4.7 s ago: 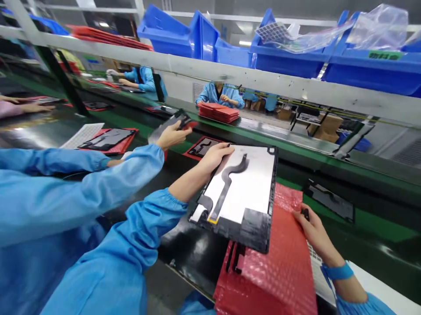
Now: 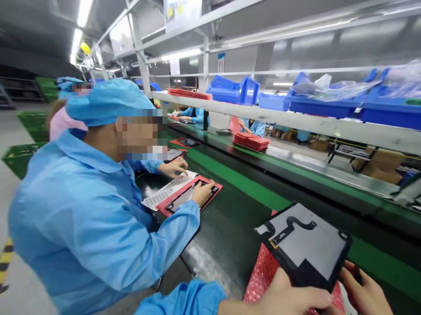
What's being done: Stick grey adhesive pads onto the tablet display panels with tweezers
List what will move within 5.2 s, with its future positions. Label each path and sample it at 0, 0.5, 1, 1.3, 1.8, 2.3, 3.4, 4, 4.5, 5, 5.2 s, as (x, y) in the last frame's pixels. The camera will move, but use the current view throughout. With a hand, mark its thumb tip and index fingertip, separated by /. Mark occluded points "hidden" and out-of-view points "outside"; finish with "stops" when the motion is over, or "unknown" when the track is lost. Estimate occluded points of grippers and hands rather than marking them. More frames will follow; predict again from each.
black tweezers: (357, 274) (397, 299) outside (414, 312) outside outside (412, 308) (371, 270) (373, 266) stops
tablet display panel: (304, 243) (291, 252) (307, 262) (307, 262) (298, 284) (298, 289) stops
left hand: (337, 305)/(323, 269) outside/(325, 284) (325, 304)/(312, 305) (294, 211)/(283, 204) (288, 215)/(287, 219) (289, 214)/(288, 219) (301, 216)/(303, 213) (342, 313)/(343, 282) (339, 312)/(343, 282) outside/(341, 283) (339, 314)/(342, 282)
right hand: (336, 264)/(335, 260) (376, 274)/(365, 271) outside/(416, 303) (415, 296)/outside (391, 303)/outside (391, 305)/outside (406, 299)/(406, 311) (370, 269)/(368, 267) (371, 266)/(369, 265) stops

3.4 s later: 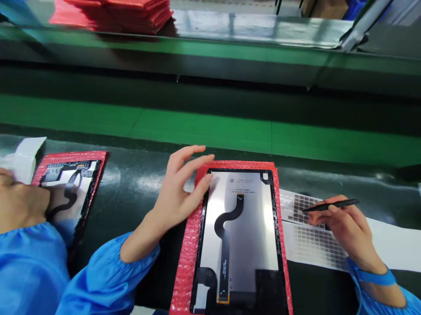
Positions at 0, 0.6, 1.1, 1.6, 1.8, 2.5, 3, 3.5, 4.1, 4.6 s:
black tweezers: (331, 206) (304, 201) (307, 199) (307, 198) (307, 198) (307, 198) (306, 197) (335, 193) (333, 254) (332, 255)
left hand: (215, 179)/(221, 166) (273, 265)/(276, 225) (271, 263)/(276, 225) (272, 266)/(274, 226) (271, 264)/(274, 225) (271, 265)/(274, 225) (272, 260)/(275, 220) (269, 257)/(273, 217) (273, 243)/(275, 211) (277, 244)/(277, 210)
right hand: (329, 205)/(324, 205) (303, 200)/(301, 199) (305, 199)/(303, 198) (305, 200)/(302, 198) (305, 200)/(304, 198) (305, 199)/(304, 199) (304, 198)/(303, 198) (332, 197)/(329, 191) (315, 255)/(316, 250) (312, 255)/(313, 251)

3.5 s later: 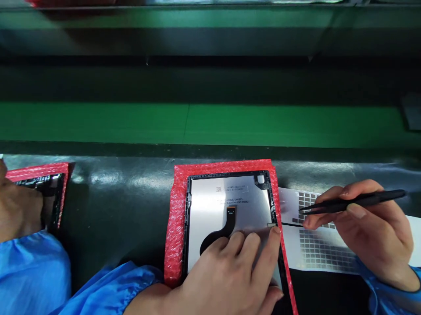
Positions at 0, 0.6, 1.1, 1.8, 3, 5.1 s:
black tweezers: (353, 202) (346, 265) (344, 263) (374, 263) (225, 209) outside
tablet display panel: (233, 236) (233, 236) (233, 236) (233, 236) (233, 236) (207, 40)
red bubble wrap bag: (230, 238) (230, 238) (230, 238) (230, 238) (230, 238) (211, 81)
left hand: (270, 281)/(272, 230) (274, 271)/(275, 226) (279, 270)/(277, 224) outside/(272, 264) unknown
right hand: (349, 207)/(346, 200) (325, 267)/(326, 260) (320, 265)/(321, 259) (353, 259)/(352, 258) (213, 210)/(222, 212) outside/(378, 214)

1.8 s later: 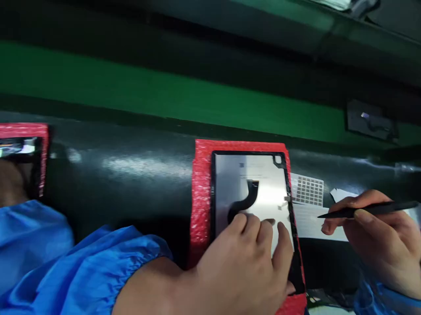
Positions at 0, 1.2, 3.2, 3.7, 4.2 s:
black tweezers: (368, 210) (252, 177) (382, 197) (335, 195) (298, 143)
tablet display panel: (254, 219) (254, 219) (240, 9) (205, 5) (182, 65)
tablet display panel: hidden hidden (252, 161) (252, 161) (241, 158)
red bubble wrap bag: (247, 227) (247, 227) (232, 58) (207, 49) (184, 76)
right hand: (354, 209)/(352, 210) (239, 179)/(243, 183) (388, 197)/(354, 191) (330, 191)/(311, 194) (279, 144)/(272, 151)

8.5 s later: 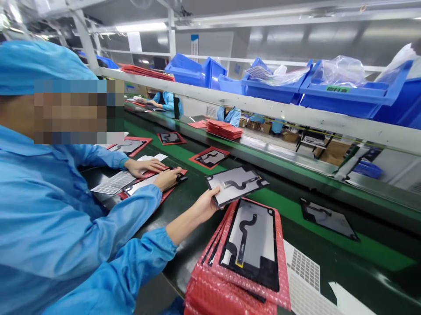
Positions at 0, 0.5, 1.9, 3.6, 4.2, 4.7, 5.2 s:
black tweezers: hidden (311, 299) (295, 252) hidden hidden (361, 309) (258, 231)
tablet display panel: (237, 184) (244, 165) (234, 221) (264, 206) (264, 206) (264, 206) hidden
tablet display panel: (328, 219) (328, 219) (328, 219) hidden hidden (260, 159) (225, 167)
red bubble wrap bag: hidden (301, 240) (265, 275) (252, 209) (252, 209) (252, 209) hidden
red bubble wrap bag: hidden hidden hidden outside outside (288, 299) (236, 257)
left hand: (220, 184)/(224, 187) (226, 166)/(231, 165) (235, 174)/(242, 171) unknown

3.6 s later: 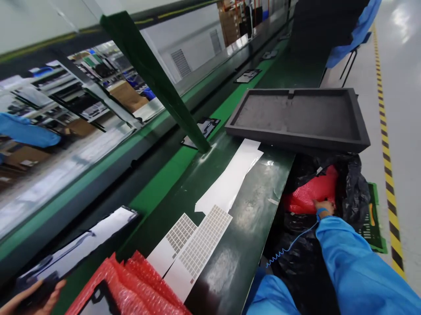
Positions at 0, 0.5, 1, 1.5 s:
black tweezers: hidden (352, 206) outside outside
red bubble wrap bag: (312, 192) (321, 198) (218, 255) (192, 301)
right hand: (308, 194)/(314, 192) (340, 196)/(344, 202) outside outside

